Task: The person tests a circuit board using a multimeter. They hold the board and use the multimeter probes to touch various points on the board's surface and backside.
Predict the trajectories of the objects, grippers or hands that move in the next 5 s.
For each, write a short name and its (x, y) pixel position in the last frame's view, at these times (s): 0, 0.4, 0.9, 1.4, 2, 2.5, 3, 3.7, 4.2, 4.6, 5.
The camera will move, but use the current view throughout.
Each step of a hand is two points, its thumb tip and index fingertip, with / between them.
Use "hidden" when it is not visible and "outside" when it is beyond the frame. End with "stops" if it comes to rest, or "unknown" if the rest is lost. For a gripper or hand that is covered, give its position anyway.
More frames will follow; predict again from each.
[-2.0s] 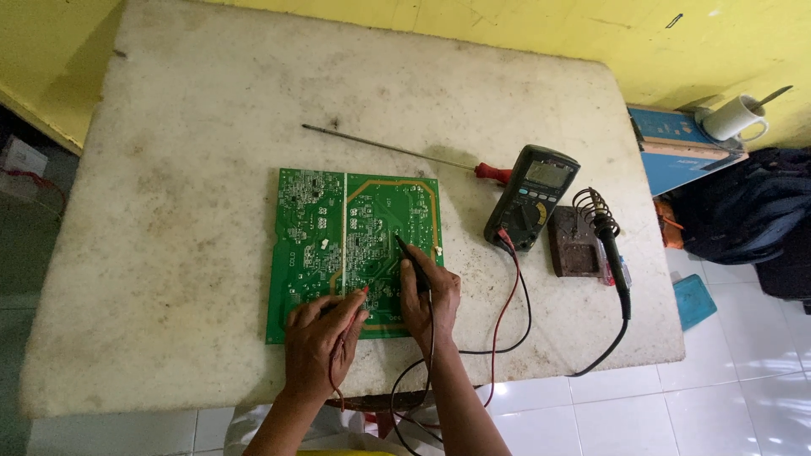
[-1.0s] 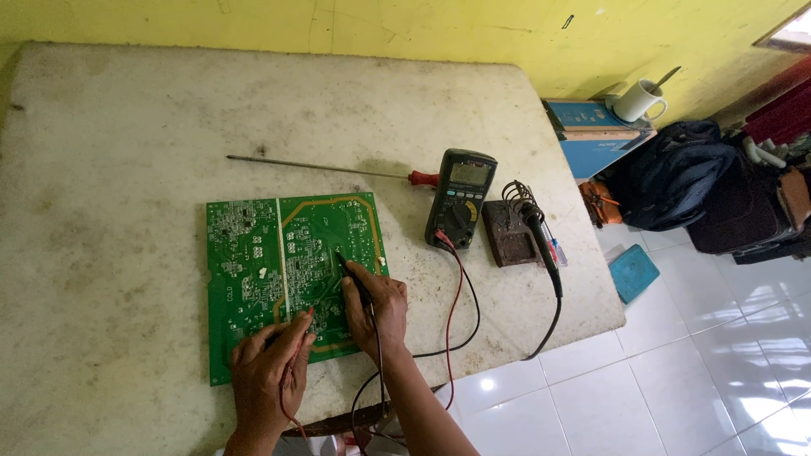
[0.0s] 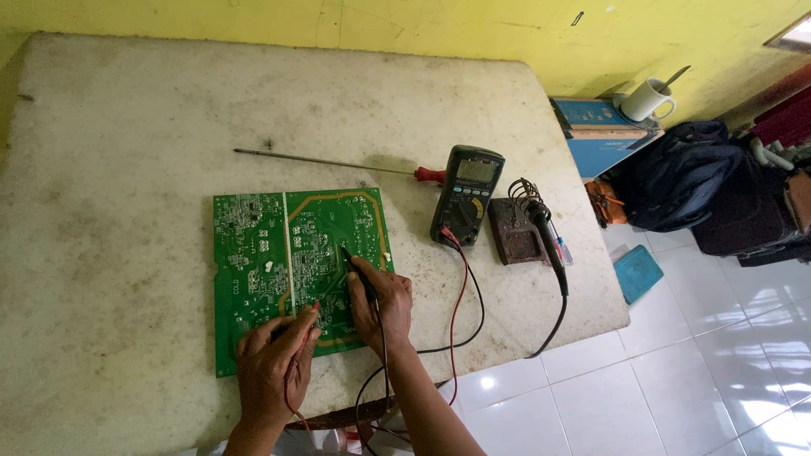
red multimeter probe: (305, 324) (305, 325) (306, 323) (306, 322) (306, 326) (305, 326) (307, 325) (321, 309) stops
black multimeter probe: (359, 271) (358, 271) (367, 271) (366, 274) (360, 285) (370, 294) (367, 292) stops
left hand: (318, 338)/(314, 311) (316, 337)/(315, 313) (317, 337)/(313, 311) (319, 337)/(315, 310) (319, 334)/(315, 311) (318, 333)/(315, 310) (318, 332)/(314, 310) (332, 310)/(328, 293) stops
right hand: (352, 277)/(351, 259) (352, 278)/(352, 260) (361, 277)/(361, 257) (362, 280)/(360, 265) (356, 290)/(357, 280) (367, 298)/(364, 290) (365, 296)/(360, 288) (365, 288)/(364, 282) stops

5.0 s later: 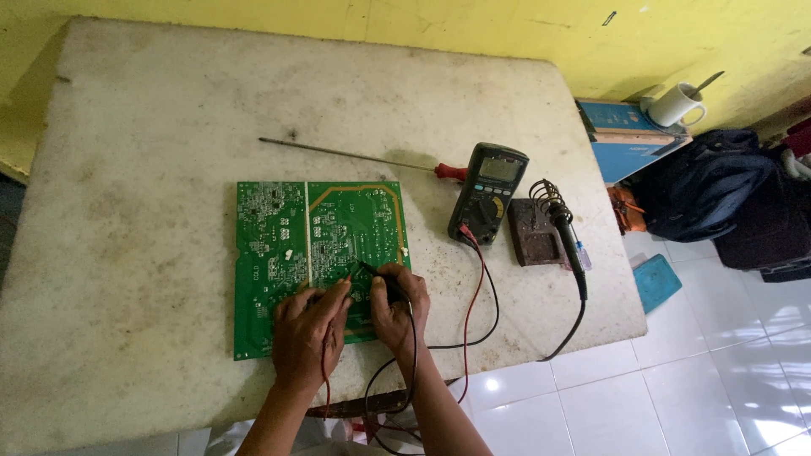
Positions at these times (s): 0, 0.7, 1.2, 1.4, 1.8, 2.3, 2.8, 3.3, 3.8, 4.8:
black multimeter probe: (384, 279) (384, 278) (384, 278) (384, 279) (384, 272) (373, 265) stops
right hand: (380, 282)/(379, 273) (381, 281)/(378, 274) (381, 282)/(378, 274) (381, 281)/(379, 273) (380, 276)/(377, 261) (366, 273)/(367, 249) stops

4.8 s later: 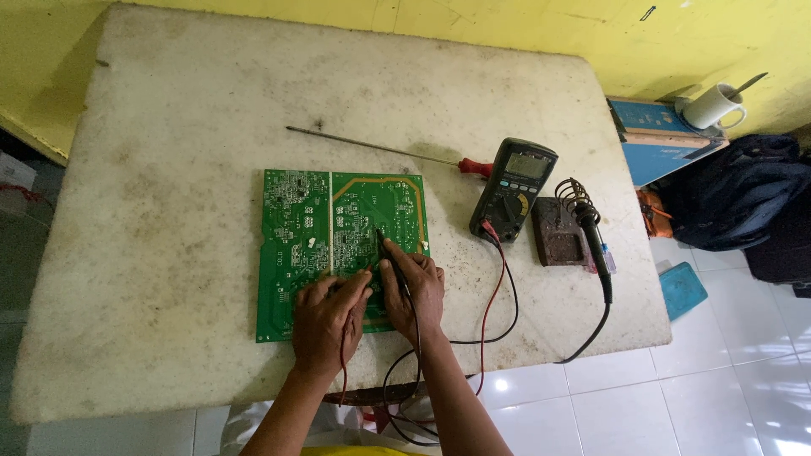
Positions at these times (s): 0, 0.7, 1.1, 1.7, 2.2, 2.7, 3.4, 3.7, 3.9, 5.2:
red multimeter probe: (359, 289) (358, 288) (357, 286) (358, 287) (358, 287) (358, 287) (356, 287) (358, 227) (382, 256) (357, 341)
black multimeter probe: (392, 257) (468, 281) (452, 276) (451, 275) (451, 276) (452, 277) (451, 277) (452, 274) (456, 278) (466, 288)
left hand: (366, 293)/(369, 273) (367, 293)/(369, 272) (366, 290)/(370, 274) (365, 290)/(366, 275) (367, 290)/(366, 274) (365, 291)/(366, 274) (366, 288)/(369, 273) (369, 236)/(374, 227) (397, 260)/(401, 261) (367, 345)/(372, 336)
right hand: (385, 265)/(386, 242) (461, 276)/(459, 258) (432, 281)/(440, 264) (430, 280)/(438, 264) (430, 280)/(438, 264) (431, 280)/(438, 264) (431, 282)/(438, 266) (438, 283)/(440, 263) (437, 292)/(440, 270) (475, 292)/(463, 283)

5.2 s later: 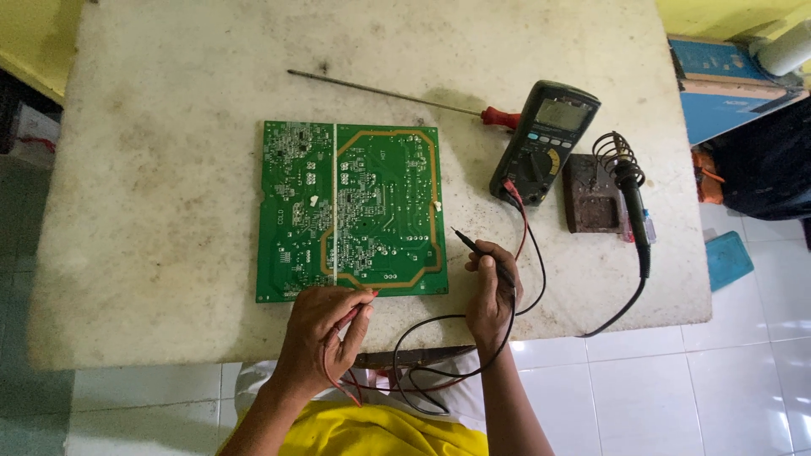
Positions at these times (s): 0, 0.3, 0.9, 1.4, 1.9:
red multimeter probe: (357, 307) (390, 299) (407, 233) (414, 179) (374, 138)
left hand: (367, 311)/(374, 302) (407, 297)/(412, 289) (427, 227)/(429, 220) (433, 173)/(434, 166) (390, 131)/(390, 132)

